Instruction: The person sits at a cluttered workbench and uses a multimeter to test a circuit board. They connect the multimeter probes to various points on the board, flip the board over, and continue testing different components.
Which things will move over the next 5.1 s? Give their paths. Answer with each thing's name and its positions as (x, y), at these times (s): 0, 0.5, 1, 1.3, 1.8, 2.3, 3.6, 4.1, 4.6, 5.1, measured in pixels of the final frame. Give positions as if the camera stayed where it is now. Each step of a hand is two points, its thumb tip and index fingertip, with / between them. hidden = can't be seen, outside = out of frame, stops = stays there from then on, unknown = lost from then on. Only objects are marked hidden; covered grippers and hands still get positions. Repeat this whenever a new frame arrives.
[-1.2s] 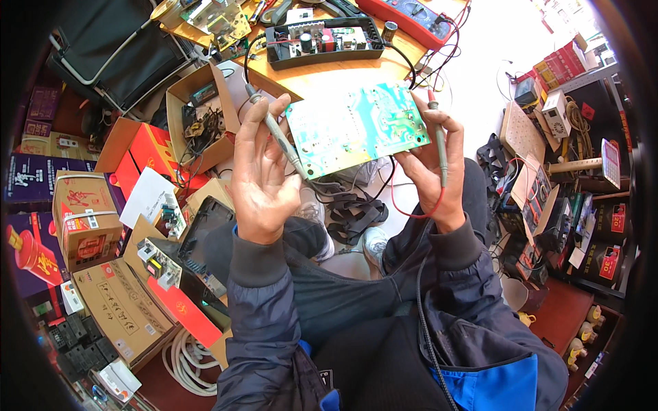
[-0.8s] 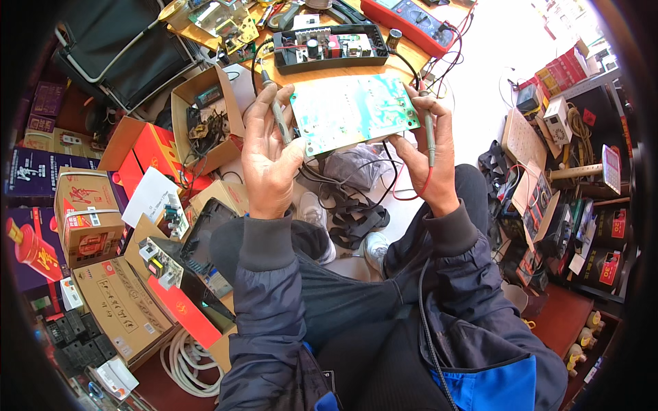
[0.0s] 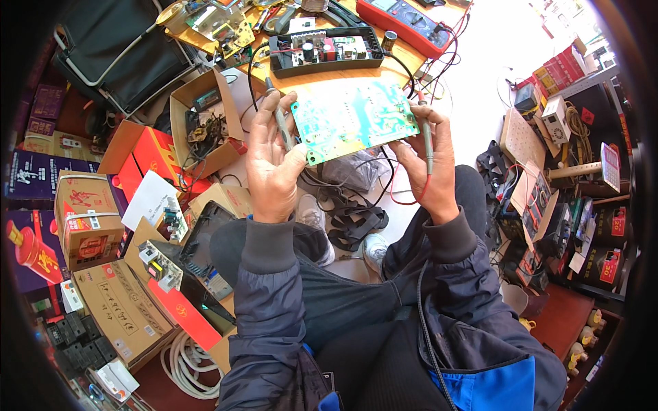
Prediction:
green circuit board: (355, 121) (364, 116) (403, 119) (359, 75) (343, 82) (342, 88) stops
grey multimeter probe with black lead: (282, 121) (289, 113) (309, 109) (257, 90) (266, 97) (273, 103) (256, 111) (292, 108) (297, 107) (303, 108)
grey multimeter probe with red tip and lead: (427, 137) (442, 139) (493, 153) (462, 92) (422, 88) (420, 101) (422, 115) (434, 117) (433, 115) (430, 114)
left hand: (304, 148)/(277, 93) (309, 136)/(282, 76) (331, 146)/(299, 61) (284, 116)/(243, 46) (285, 112)/(259, 62) (293, 117)/(267, 77) (258, 119)/(283, 78) (319, 106)/(323, 95) (325, 104)/(330, 99) (330, 105)/(332, 98)
right hand: (394, 145)/(411, 111) (407, 146)/(430, 112) (447, 153)/(483, 117) (419, 100)/(439, 52) (391, 101)/(402, 63) (388, 109)/(402, 75) (398, 106)/(400, 93) (407, 101)/(408, 98) (400, 101)/(403, 102) (396, 101)/(402, 104)

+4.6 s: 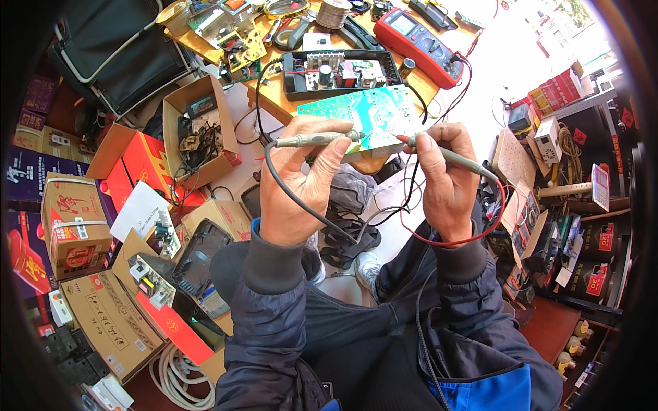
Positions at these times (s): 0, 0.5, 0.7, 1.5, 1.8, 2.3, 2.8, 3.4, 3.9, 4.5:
grey multimeter probe with red tip and lead: (450, 157) (448, 156) (447, 155) (444, 154) (443, 152) (442, 152) (442, 152) (441, 152) (443, 152) (479, 167)
right hand: (421, 141)/(422, 140) (417, 140)/(420, 142) (418, 141)/(419, 143) (418, 139)/(419, 141) (416, 138)/(418, 138) (416, 138)/(416, 139) (415, 139)/(416, 140) (414, 139)/(417, 139) (416, 137)/(417, 136) (461, 146)/(454, 130)

